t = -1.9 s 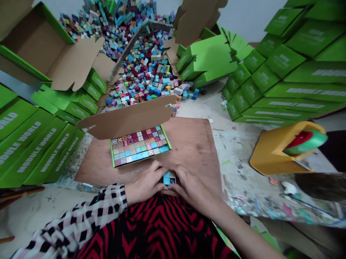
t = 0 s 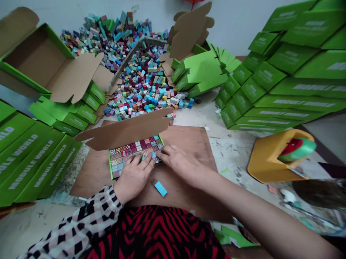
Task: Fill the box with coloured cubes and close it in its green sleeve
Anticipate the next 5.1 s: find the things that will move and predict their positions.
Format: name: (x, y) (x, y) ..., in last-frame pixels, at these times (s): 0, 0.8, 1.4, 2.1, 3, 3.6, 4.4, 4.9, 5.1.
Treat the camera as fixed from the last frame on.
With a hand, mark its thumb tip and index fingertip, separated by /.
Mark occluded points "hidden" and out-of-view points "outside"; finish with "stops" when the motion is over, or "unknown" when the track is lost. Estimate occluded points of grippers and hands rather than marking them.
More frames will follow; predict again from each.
green Module World box of cubes: (136, 153) (138, 153) (160, 159) (164, 159) (169, 152) (169, 153) stops
dark patterned cube: (158, 160) (165, 156) (183, 174) (186, 173) (188, 167) stops
left hand: (149, 167)/(156, 159) (125, 168)/(120, 152) (135, 162)/(129, 149) (139, 155)/(128, 143) (139, 135)/(138, 132) (138, 141)/(136, 146) (138, 151)/(140, 149) stops
right hand: (165, 159)/(158, 155) (168, 145)/(165, 136) (188, 164)/(191, 150) (191, 154)/(190, 146) (204, 137)/(204, 137) (202, 144)/(200, 141) (201, 151)/(197, 146) (200, 155)/(202, 140) (198, 156)/(201, 140)

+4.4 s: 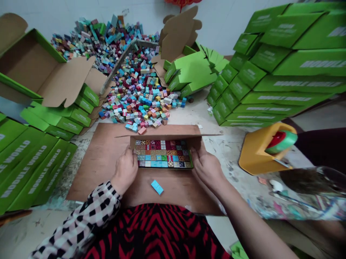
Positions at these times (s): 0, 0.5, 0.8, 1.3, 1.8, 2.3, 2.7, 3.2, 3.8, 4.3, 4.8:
left hand: (133, 153)/(135, 150) (133, 154)/(133, 151) (133, 155)/(134, 152) (133, 154)/(135, 150) (132, 154)/(134, 156) (135, 155)/(136, 141) (139, 170)/(138, 141) (134, 167)/(140, 156) (136, 168)/(143, 161) (136, 132)/(142, 135) (134, 138)/(137, 134)
right hand: (193, 148)/(189, 145) (193, 153)/(193, 138) (191, 154)/(193, 138) (192, 155)/(189, 144) (190, 155)/(187, 147) (189, 156)/(189, 141) (186, 174)/(187, 142) (192, 167)/(185, 153) (188, 171)/(179, 158) unknown

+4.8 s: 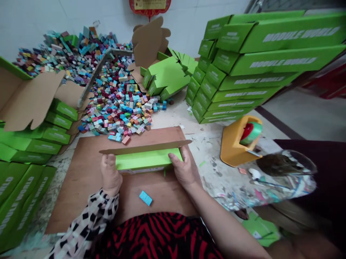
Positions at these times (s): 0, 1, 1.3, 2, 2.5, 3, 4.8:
left hand: (112, 152)/(117, 147) (109, 161)/(108, 152) (110, 162)/(109, 154) (112, 161)/(110, 155) (113, 168)/(110, 159) (112, 170)/(112, 156) (111, 169)/(112, 156)
right hand: (169, 152)/(170, 142) (180, 156)/(177, 145) (179, 158)/(178, 147) (181, 157)/(179, 145) (183, 160)/(178, 150) (178, 170)/(176, 145) (241, 198)/(223, 188)

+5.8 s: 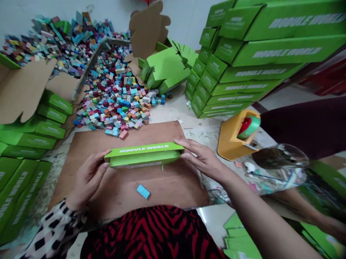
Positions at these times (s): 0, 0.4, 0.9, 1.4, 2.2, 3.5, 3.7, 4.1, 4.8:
left hand: (107, 164)/(109, 151) (109, 164)/(112, 152) (110, 168)/(112, 151) (113, 171)/(113, 156) (114, 168)/(116, 159) (132, 164)/(147, 155) (133, 164)/(148, 158) (134, 163)/(147, 157) (136, 163)/(146, 158)
right hand: (181, 155)/(172, 140) (178, 158)/(171, 141) (175, 161)/(169, 142) (174, 159)/(168, 143) (173, 161)/(169, 145) (259, 137)/(260, 138) (250, 137)/(249, 140) (257, 152)/(256, 155) (176, 166)/(175, 170)

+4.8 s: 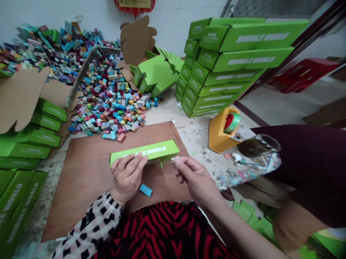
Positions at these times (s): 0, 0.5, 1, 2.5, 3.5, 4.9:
green Module World box of cubes: (145, 155) (144, 155) (146, 154) (145, 155) (144, 155) (128, 168)
left hand: (139, 163)/(148, 157) (143, 169)/(148, 158) (147, 161)/(150, 152) (120, 167)/(121, 155) (124, 160)/(121, 147) (101, 186)/(96, 169)
right hand: (177, 161)/(175, 166) (148, 165)/(149, 173) (148, 163)/(147, 167) (170, 154)/(162, 143) (160, 153)/(160, 138) (156, 165)/(155, 149)

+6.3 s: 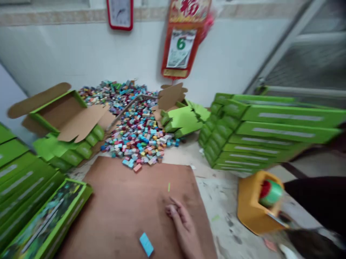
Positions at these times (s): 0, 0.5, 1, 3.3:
green Module World box of cubes: hidden hidden (59, 218) (42, 216)
empty open green cardboard box: (65, 117) (65, 117) (65, 117) (95, 117)
right hand: (174, 205)/(172, 197) (176, 207)/(171, 197) (173, 208)/(169, 199) (167, 209)/(165, 202)

